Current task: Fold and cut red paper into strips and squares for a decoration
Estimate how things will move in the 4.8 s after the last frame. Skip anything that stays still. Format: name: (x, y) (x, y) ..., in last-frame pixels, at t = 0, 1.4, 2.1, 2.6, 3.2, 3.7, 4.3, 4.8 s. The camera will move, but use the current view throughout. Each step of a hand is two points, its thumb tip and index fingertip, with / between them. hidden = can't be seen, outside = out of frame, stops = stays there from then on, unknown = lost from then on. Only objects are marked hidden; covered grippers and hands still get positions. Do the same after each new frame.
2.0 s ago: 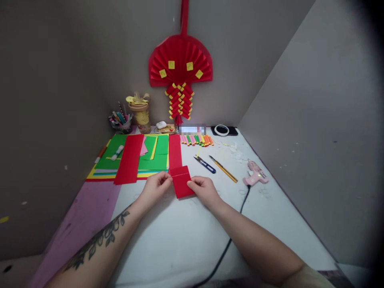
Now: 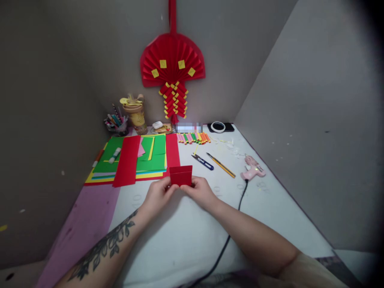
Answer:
red paper square: (181, 177) (177, 179) (181, 183) (175, 185) (169, 178) (173, 183) (168, 181) (171, 184)
yellow utility knife: (221, 166) (221, 166) (221, 166) (221, 166) (216, 157) (191, 173) (189, 184) (188, 185)
left hand: (176, 185)/(173, 190) (174, 180)/(167, 189) (177, 185)/(168, 194) (174, 179)/(174, 181) (167, 174)/(167, 174) (172, 179)/(172, 180) (162, 178)/(159, 176) (171, 181)/(175, 181)
right hand: (181, 187)/(178, 186) (184, 184)/(190, 188) (187, 180)/(192, 187) (192, 175)/(193, 181) (220, 161)/(218, 158) (197, 175)/(190, 171) (192, 185)/(187, 183) (190, 185)/(185, 183)

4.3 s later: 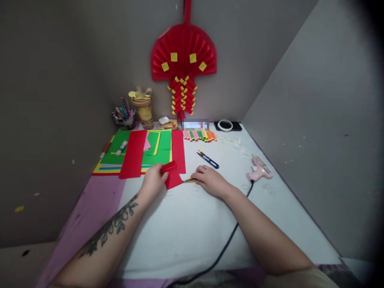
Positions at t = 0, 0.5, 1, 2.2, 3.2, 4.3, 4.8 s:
red paper square: (172, 175) (176, 179) (177, 177) (175, 179) (175, 178) (172, 176) (185, 173)
yellow utility knife: (193, 180) (193, 180) (193, 180) (191, 186) (175, 199) (229, 165) (229, 165)
left hand: (166, 172)/(164, 170) (175, 176)/(179, 176) (177, 182)/(180, 176) (178, 177)/(177, 180) (177, 176)/(177, 179) (168, 173)/(167, 155) (180, 180)/(180, 176)
right hand: (196, 181)/(191, 179) (194, 181)/(189, 178) (195, 181)/(191, 180) (194, 185)/(189, 187) (179, 196)/(176, 198) (187, 180)/(184, 170) (192, 174)/(195, 177)

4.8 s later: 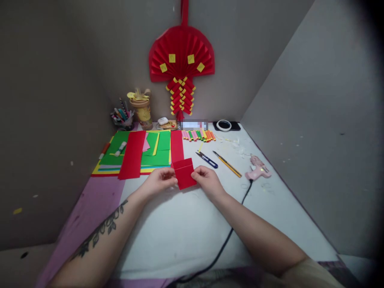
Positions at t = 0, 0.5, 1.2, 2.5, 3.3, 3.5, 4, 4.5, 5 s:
red paper square: (185, 174) (186, 177) (186, 185) (198, 173) (198, 173) (197, 175) (193, 172) (190, 170) (172, 155)
left hand: (180, 181)/(180, 177) (176, 180)/(176, 183) (179, 185)/(175, 189) (184, 182)/(182, 185) (174, 177)/(174, 180) (178, 179)/(177, 184) (183, 180)/(177, 187) (181, 181)/(175, 187) (169, 167)/(166, 174)
right hand: (191, 174)/(194, 178) (191, 177)/(190, 181) (191, 175)/(195, 178) (202, 166)/(203, 167) (202, 166)/(203, 167) (201, 168)/(201, 168) (195, 173)/(194, 169) (187, 183)/(187, 182) (182, 182)/(179, 181)

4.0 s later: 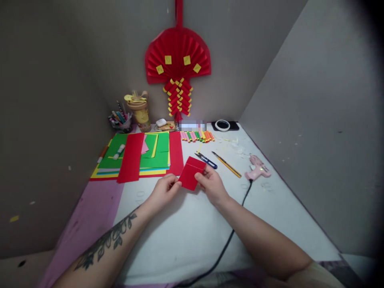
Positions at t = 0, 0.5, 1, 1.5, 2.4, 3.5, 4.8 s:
red paper square: (191, 174) (189, 171) (170, 157) (185, 169) (185, 192) (182, 200) (161, 180)
left hand: (181, 182)/(175, 190) (180, 183)/(174, 190) (167, 170)/(164, 176) (178, 182)/(173, 187) (181, 182)/(180, 186) (176, 183)/(177, 184) (164, 170)/(164, 175)
right hand: (193, 175)/(193, 170) (185, 185)/(185, 184) (181, 184)/(178, 183) (202, 165)/(202, 160) (188, 183)/(192, 184) (192, 184)/(189, 187) (190, 190)/(191, 195)

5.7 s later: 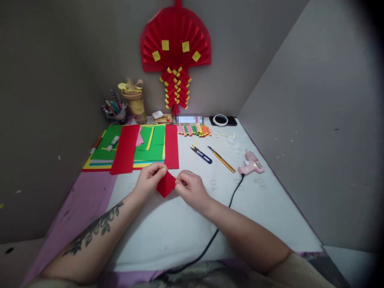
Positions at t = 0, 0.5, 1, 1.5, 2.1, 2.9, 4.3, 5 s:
red paper square: (166, 184) (174, 187) (154, 170) (173, 190) (170, 186) (171, 177) (169, 194) (169, 190)
yellow utility knife: (222, 159) (222, 159) (222, 159) (222, 159) (222, 159) (219, 157) (188, 181) (186, 179)
left hand: (169, 171)/(167, 177) (175, 174)/(176, 180) (152, 159)/(153, 163) (160, 164)/(161, 169) (169, 170)/(167, 177) (169, 168)/(168, 162) (164, 183)/(173, 180) (167, 199)/(174, 190)
right hand: (179, 182)/(181, 187) (182, 178)/(182, 180) (183, 176)/(183, 180) (180, 181)/(185, 186) (182, 178)/(185, 186) (222, 158)/(221, 153) (193, 182)/(185, 179) (189, 179)/(183, 177)

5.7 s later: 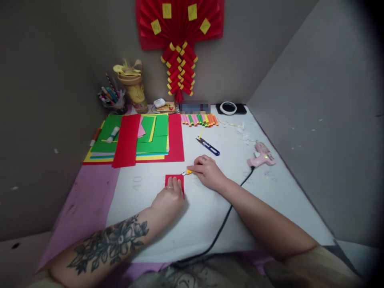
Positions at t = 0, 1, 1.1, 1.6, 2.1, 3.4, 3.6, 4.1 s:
red paper square: (175, 184) (176, 187) (176, 187) (176, 186) (178, 191) (187, 168) (183, 172) (185, 186)
yellow utility knife: (190, 171) (190, 176) (189, 175) (182, 175) (187, 164) (236, 154) stops
small red paper strip: hidden hidden hidden hidden hidden (171, 159) (174, 163) (197, 159)
left hand: (171, 193)/(178, 182) (175, 200)/(181, 191) (175, 200)/(180, 191) (175, 200)/(183, 188) (175, 193)/(179, 191) (169, 169)/(174, 162) (180, 176)/(181, 177) (180, 183)/(177, 191)
right hand: (192, 169)/(186, 169) (193, 173)/(187, 173) (192, 173)/(187, 173) (186, 173)/(180, 174) (193, 164)/(187, 160) (193, 171)/(193, 169) (191, 170)/(190, 172) (205, 157)/(206, 159)

